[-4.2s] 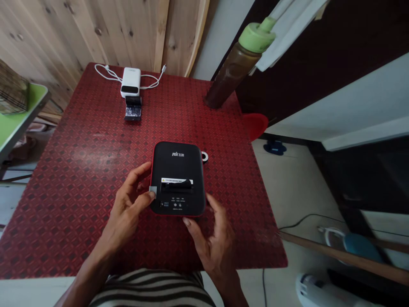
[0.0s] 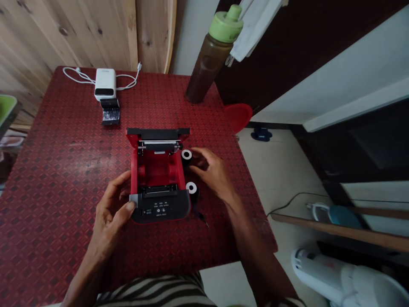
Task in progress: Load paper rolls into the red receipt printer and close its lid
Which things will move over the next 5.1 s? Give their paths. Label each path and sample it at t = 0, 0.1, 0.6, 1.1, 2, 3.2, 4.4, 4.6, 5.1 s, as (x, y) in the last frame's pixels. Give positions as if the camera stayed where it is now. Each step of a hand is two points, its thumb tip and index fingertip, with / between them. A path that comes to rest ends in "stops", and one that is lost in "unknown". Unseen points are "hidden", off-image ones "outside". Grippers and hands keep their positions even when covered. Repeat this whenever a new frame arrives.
black paper roll with white core: (186, 157) (187, 157) (217, 172) (151, 172) (151, 176) hidden hidden hidden (156, 173)
left hand: (134, 198)/(131, 172) (134, 198)/(131, 172) (135, 198)/(133, 174) (135, 197)/(134, 175) (135, 198)/(134, 175) (137, 177)/(129, 160) (135, 196)/(133, 173) stops
right hand: (190, 165)/(189, 154) (183, 163)/(182, 153) (203, 177)/(201, 157) (162, 172)/(155, 176) (162, 182)/(154, 193) (172, 199)/(160, 204) (174, 218)/(192, 193) (174, 218)/(193, 191) (178, 217)/(193, 190)

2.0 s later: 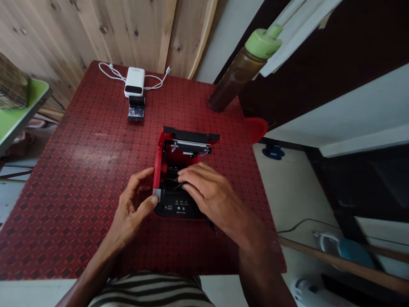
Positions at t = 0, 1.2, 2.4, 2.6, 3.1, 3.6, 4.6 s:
black paper roll with white core: (175, 174) hidden hidden hidden (178, 172) (174, 170) (241, 154)
left hand: (158, 192)/(155, 170) (163, 173)/(154, 155) (158, 190)/(155, 168) stops
right hand: (183, 181)/(175, 190) (194, 199)/(183, 202) (191, 218)/(216, 197) (191, 217)/(214, 195) (196, 217)/(215, 193) (178, 171)/(168, 171) (230, 155)/(236, 151)

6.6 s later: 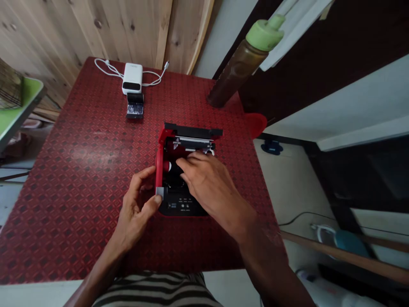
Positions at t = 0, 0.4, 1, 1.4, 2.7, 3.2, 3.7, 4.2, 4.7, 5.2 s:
black paper roll with white core: (176, 168) (177, 169) (179, 167) (182, 173) hidden hidden (180, 173) (177, 170) (178, 167) (225, 190)
left hand: (161, 190)/(157, 170) (161, 190)/(156, 169) (161, 191)/(156, 169) (160, 126)/(165, 126) (167, 180)/(159, 157) (164, 186)/(158, 160) (163, 186)/(157, 159) (162, 188)/(157, 161) (163, 187)/(157, 161) (159, 186)/(155, 160)
right hand: (185, 169)/(177, 172) (183, 166)/(174, 170) (184, 181)/(176, 191) (193, 198)/(180, 202) (201, 206)/(204, 184) (195, 215)/(207, 193) (196, 215)/(209, 191) (181, 170)/(171, 172) (185, 170)/(175, 172) (220, 194)/(219, 181)

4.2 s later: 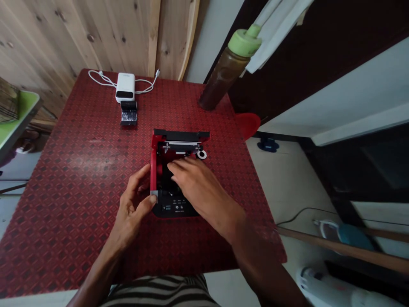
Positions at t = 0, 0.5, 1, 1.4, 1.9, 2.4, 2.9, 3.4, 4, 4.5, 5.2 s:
black paper roll with white core: (171, 173) (171, 170) (220, 190) (207, 191) stops
black paper roll with white core: (201, 155) (201, 155) (201, 155) (201, 155) (203, 155) (236, 168) (175, 176) (169, 170) (171, 168) (172, 171) hidden
left hand: (156, 192)/(151, 165) (157, 190)/(152, 165) (153, 190)/(149, 165) (154, 190)/(149, 165) (153, 190)/(149, 166) (155, 190)/(150, 166) (156, 190)/(152, 168) (156, 191)/(152, 169) (156, 190)/(152, 169) (152, 185)/(150, 165) (161, 175)/(148, 155)
right hand: (175, 173)/(165, 175) (178, 172)/(168, 175) (214, 194)/(213, 182) (205, 201)/(198, 181) (195, 162)/(200, 153) (220, 172)/(228, 158) (176, 188)/(176, 177) (175, 170)/(167, 169) (179, 169)/(164, 167) (179, 186)/(171, 191) (188, 202)/(176, 201)

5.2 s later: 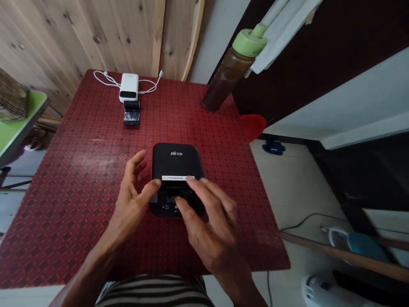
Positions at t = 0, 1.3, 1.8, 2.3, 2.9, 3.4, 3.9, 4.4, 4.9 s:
black paper roll with white core: hidden hidden (174, 171) (171, 171) (170, 164) (176, 168) (218, 146) (205, 154) (205, 153)
left hand: (161, 174)/(148, 154) (157, 186)/(153, 165) (158, 187)/(153, 165) (155, 189)/(151, 167) (157, 189)/(153, 167) (157, 188)/(152, 167) (154, 188)/(151, 167) stops
right hand: (187, 202)/(175, 200) (196, 214)/(211, 193) (195, 214)/(210, 193) (179, 170)/(169, 173) (174, 167)/(164, 161) (182, 171)/(175, 171) (208, 147)/(216, 146) (202, 165)/(206, 156) (204, 196)/(198, 187)

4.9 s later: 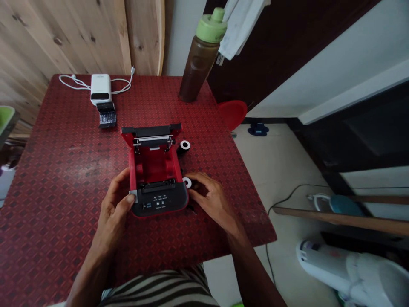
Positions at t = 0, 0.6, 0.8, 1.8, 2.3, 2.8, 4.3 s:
black paper roll with white core: (187, 184) (152, 169) (147, 161) (146, 169) (142, 170) (140, 170) hidden
left hand: (132, 190)/(130, 169) (135, 190)/(132, 169) (135, 190)/(133, 169) (136, 191)/(133, 169) (135, 191)/(134, 172) (116, 122)/(131, 128) (137, 187)/(134, 168)
right hand: (189, 188)/(181, 181) (167, 172)/(155, 164) (163, 164)/(155, 166) (155, 168)/(147, 173) (158, 180)/(156, 190) (169, 189)/(158, 200) (185, 203)/(190, 184)

